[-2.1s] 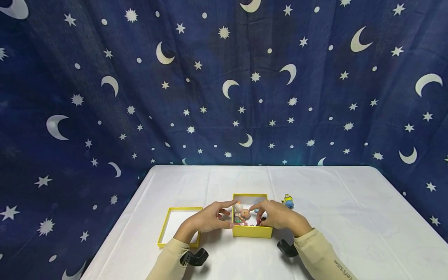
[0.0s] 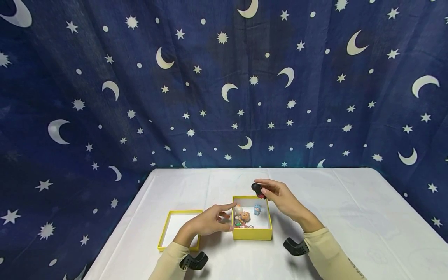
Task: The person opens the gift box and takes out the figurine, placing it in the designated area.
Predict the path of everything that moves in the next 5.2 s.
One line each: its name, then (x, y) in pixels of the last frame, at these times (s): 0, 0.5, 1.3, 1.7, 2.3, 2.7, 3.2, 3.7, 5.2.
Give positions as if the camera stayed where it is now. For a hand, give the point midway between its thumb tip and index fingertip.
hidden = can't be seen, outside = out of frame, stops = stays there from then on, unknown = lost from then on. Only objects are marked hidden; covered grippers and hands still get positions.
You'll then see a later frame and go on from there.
black-haired girl figurine: (259, 191) (260, 191) (261, 192) (266, 184) (268, 180) (271, 178) (269, 178) (276, 176) (296, 182)
right hand: (260, 186) (259, 186) (260, 191) (261, 184) (267, 176) (271, 175) (272, 176) (278, 171) (297, 178)

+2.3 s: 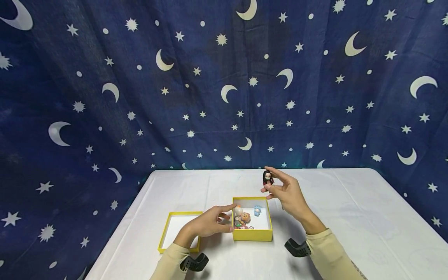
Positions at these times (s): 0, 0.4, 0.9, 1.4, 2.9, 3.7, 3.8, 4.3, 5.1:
black-haired girl figurine: (267, 180) (270, 178) (269, 178) (276, 176) (295, 182) (298, 191) (299, 191) (300, 193) (301, 202)
right hand: (267, 177) (271, 175) (271, 177) (277, 172) (297, 179) (300, 189) (300, 191) (300, 194) (303, 203)

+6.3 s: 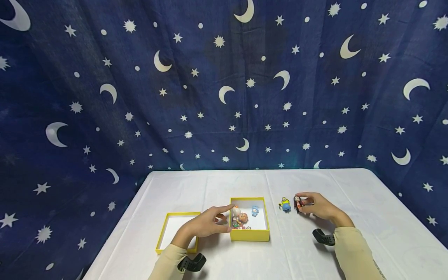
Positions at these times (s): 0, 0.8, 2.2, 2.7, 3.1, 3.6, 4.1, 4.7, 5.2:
right hand: (301, 204) (301, 199) (301, 184) (283, 188) (269, 192) (252, 207) (241, 219) (244, 221) (247, 222)

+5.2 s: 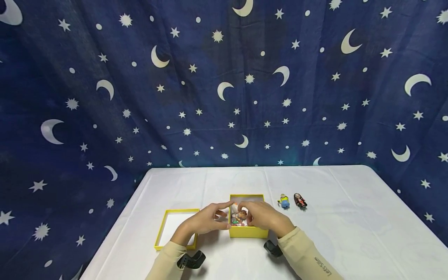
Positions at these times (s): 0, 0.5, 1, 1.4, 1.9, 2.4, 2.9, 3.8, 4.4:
tiny white and grey figurine: (249, 222) (246, 215) (247, 206) (248, 204) (251, 198) (260, 190) (273, 183) (295, 176) (287, 197)
right hand: (246, 219) (242, 212) (245, 206) (247, 205) (249, 198) (259, 192) (274, 185) (296, 176) (298, 183)

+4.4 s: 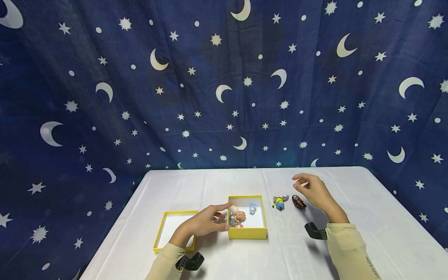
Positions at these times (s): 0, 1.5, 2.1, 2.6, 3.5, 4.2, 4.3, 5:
tiny white and grey figurine: (285, 198) (290, 193) (297, 182) (304, 189) (310, 199) stops
right hand: (295, 184) (292, 195) (297, 182) (305, 191) (311, 202) (312, 202) (313, 201) (305, 187)

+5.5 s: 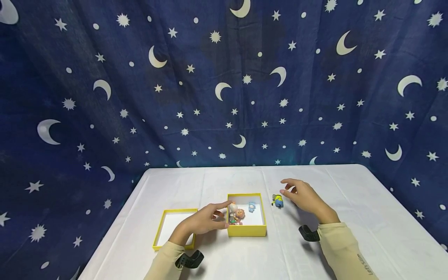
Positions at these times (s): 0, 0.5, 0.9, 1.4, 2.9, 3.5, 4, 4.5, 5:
pink and green figurine: (234, 221) (234, 221) (234, 221) (234, 221) (235, 222) (235, 222) (236, 220) (245, 203) (250, 199)
right hand: (283, 188) (266, 189) (251, 202) (237, 217) (236, 224) (238, 226) (237, 219) (250, 202) (253, 195)

